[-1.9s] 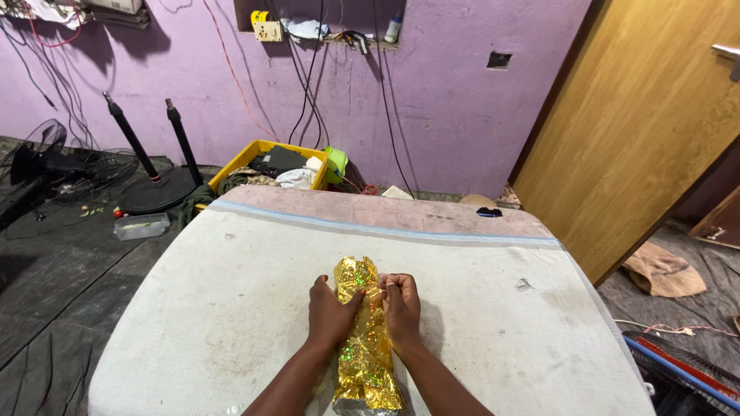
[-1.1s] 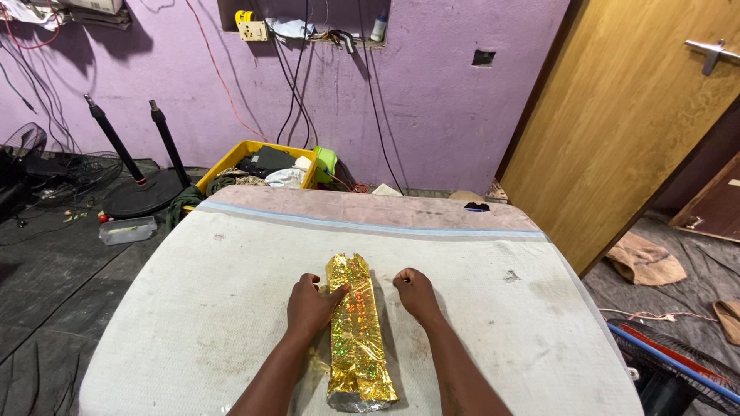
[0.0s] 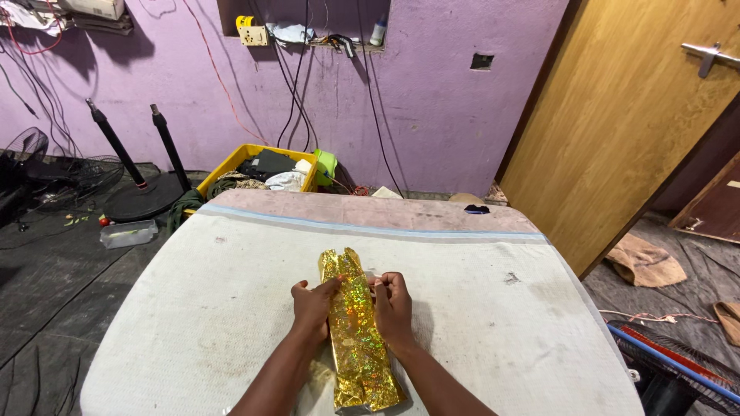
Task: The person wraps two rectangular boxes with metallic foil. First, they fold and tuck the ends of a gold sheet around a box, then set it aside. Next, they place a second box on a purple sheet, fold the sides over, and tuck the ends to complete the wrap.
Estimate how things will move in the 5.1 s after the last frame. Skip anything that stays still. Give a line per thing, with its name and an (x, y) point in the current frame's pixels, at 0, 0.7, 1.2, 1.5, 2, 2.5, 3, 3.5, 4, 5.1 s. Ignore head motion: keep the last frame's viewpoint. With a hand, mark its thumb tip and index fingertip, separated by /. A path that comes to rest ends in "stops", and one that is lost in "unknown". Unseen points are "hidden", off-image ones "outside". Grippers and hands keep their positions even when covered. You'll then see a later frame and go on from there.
gold foil-wrapped box: (356, 329) (352, 334) (350, 331) (350, 331) (350, 332) (352, 328) (355, 326) (361, 328) (365, 343) (365, 338)
small piece of clear tape: hidden hidden (418, 366) (420, 373) (421, 382) hidden hidden hidden hidden hidden
left hand: (340, 279)/(308, 281) (333, 279)/(308, 284) (335, 279)/(312, 283) (334, 278)/(310, 281) (333, 279)/(312, 281) (342, 276)/(321, 277) (347, 271)/(322, 263) (363, 292)/(324, 259) (366, 316)/(342, 288) (355, 318)/(350, 293)
right hand: (377, 281)/(376, 284) (400, 327)/(395, 313) (426, 380)/(422, 367) (432, 385)/(430, 367) (436, 401)/(425, 376) (385, 279)/(390, 278) (364, 270)/(358, 274) (370, 293)/(375, 268) (374, 309)/(387, 276) (376, 297)/(375, 279)

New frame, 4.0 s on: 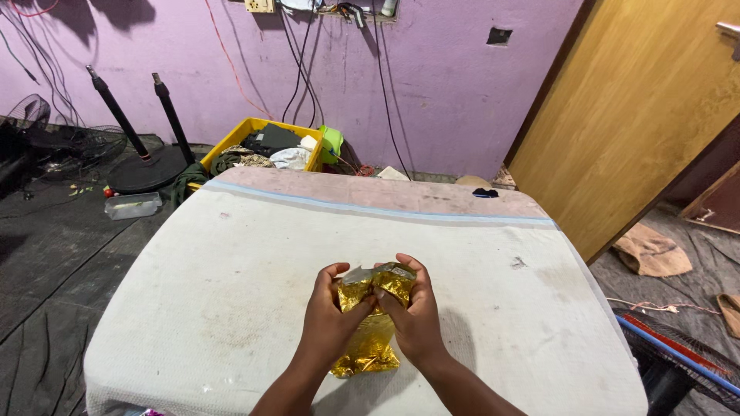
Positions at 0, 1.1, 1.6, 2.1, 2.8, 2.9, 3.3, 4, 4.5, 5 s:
left hand: (373, 298)/(349, 269) (362, 299)/(357, 274) (354, 285)/(338, 258) (345, 281)/(356, 268) (372, 309)/(363, 275) (371, 318)/(359, 277) (373, 314)/(371, 301) stops
right hand: (381, 291)/(395, 259) (384, 280)/(382, 262) (383, 281)/(390, 255) (382, 278)/(390, 253) (385, 275)/(387, 252) (386, 274)/(388, 251) (383, 275)/(382, 254) (382, 288)/(375, 273) (378, 308)/(388, 279) (393, 294)/(394, 283)

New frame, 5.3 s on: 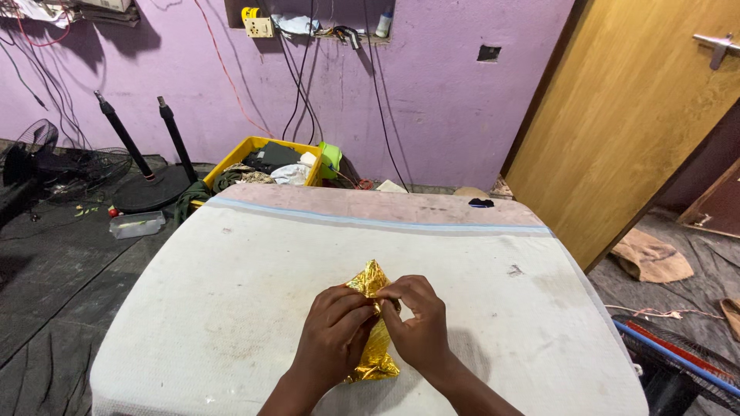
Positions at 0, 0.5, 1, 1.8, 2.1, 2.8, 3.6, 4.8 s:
right hand: (383, 300)/(380, 293) (380, 311)/(377, 291) (383, 290)/(396, 257) (382, 281)/(387, 259) (382, 280)/(383, 294) (384, 279)/(382, 253) (389, 312)/(370, 286) (384, 305)/(375, 276)

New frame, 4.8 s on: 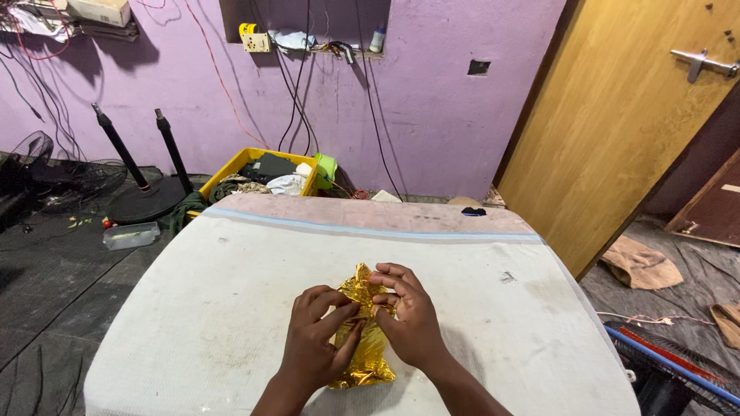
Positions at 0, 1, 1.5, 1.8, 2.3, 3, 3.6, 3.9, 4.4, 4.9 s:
small piece of clear tape: hidden hidden hidden hidden hidden (422, 366) (420, 365) (418, 346) hidden hidden
left hand: (358, 328)/(355, 305) (358, 288)/(361, 288) (353, 308)/(359, 294) (356, 328)/(363, 303) (353, 319)/(366, 290) (356, 322)/(366, 298) (357, 323)/(365, 297) (360, 323)/(363, 286) (357, 327)/(357, 281) (360, 325)/(352, 281)
right hand: (378, 308)/(369, 279) (365, 331)/(358, 307) (363, 323)/(374, 293) (367, 323)/(363, 294) (374, 320)/(376, 293) (421, 363)/(408, 354) (413, 361)/(416, 360) (417, 350)/(424, 347) (368, 295)/(372, 291) (365, 302)/(367, 296)

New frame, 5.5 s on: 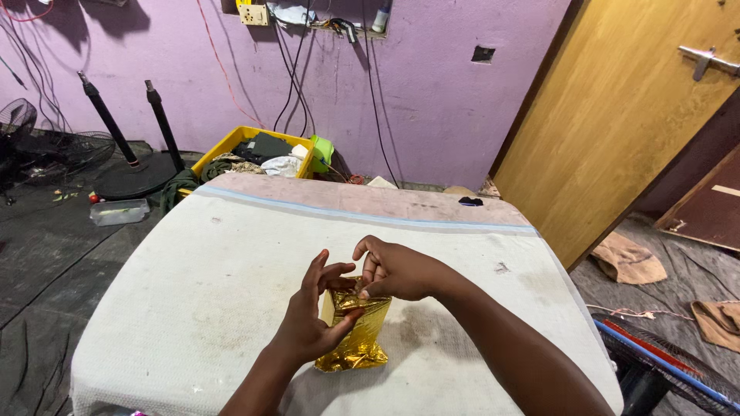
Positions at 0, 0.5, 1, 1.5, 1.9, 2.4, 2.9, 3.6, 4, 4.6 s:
gold foil-wrapped box: (357, 324) (357, 325) (356, 325) (355, 325) (355, 324) (338, 281) (340, 264) (344, 315) (342, 317) (348, 319)
left hand: (362, 314)/(328, 248) (359, 318)/(361, 288) (359, 316)/(357, 287) (361, 327)/(358, 284) (363, 325)/(359, 279) (311, 257)/(273, 220) (298, 270)/(292, 270) (347, 331)/(343, 281) (341, 331)/(337, 289) (349, 334)/(342, 288)
right hand: (362, 296)/(355, 261) (361, 299)/(359, 261) (370, 319)/(360, 262) (365, 306)/(369, 274) (364, 318)/(371, 281) (402, 271)/(413, 251) (350, 289)/(364, 272) (356, 329)/(358, 282) (402, 269)/(403, 259) (416, 268)/(433, 232)

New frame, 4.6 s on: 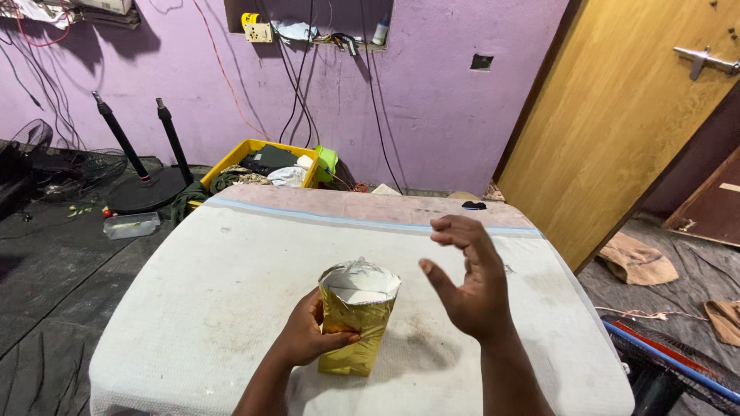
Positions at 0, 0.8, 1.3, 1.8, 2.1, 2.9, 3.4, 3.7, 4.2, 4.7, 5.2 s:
left hand: (356, 336)/(349, 292) (366, 326)/(355, 286) (348, 293)/(335, 279) (346, 287)/(334, 277) (339, 300)/(330, 273) (336, 293)/(306, 260) (331, 287)/(343, 269) (331, 288)/(340, 270) (354, 298)/(326, 259) (359, 292)/(334, 269) (359, 292)/(340, 271)
right hand: (418, 269)/(433, 234) (378, 282)/(372, 273) (362, 313)/(385, 260) (353, 309)/(375, 270) (361, 308)/(377, 271) (358, 310)/(373, 271) (367, 304)/(387, 270) (365, 303)/(375, 273) (364, 304)/(368, 271) (374, 322)/(370, 287) (363, 337)/(366, 292)

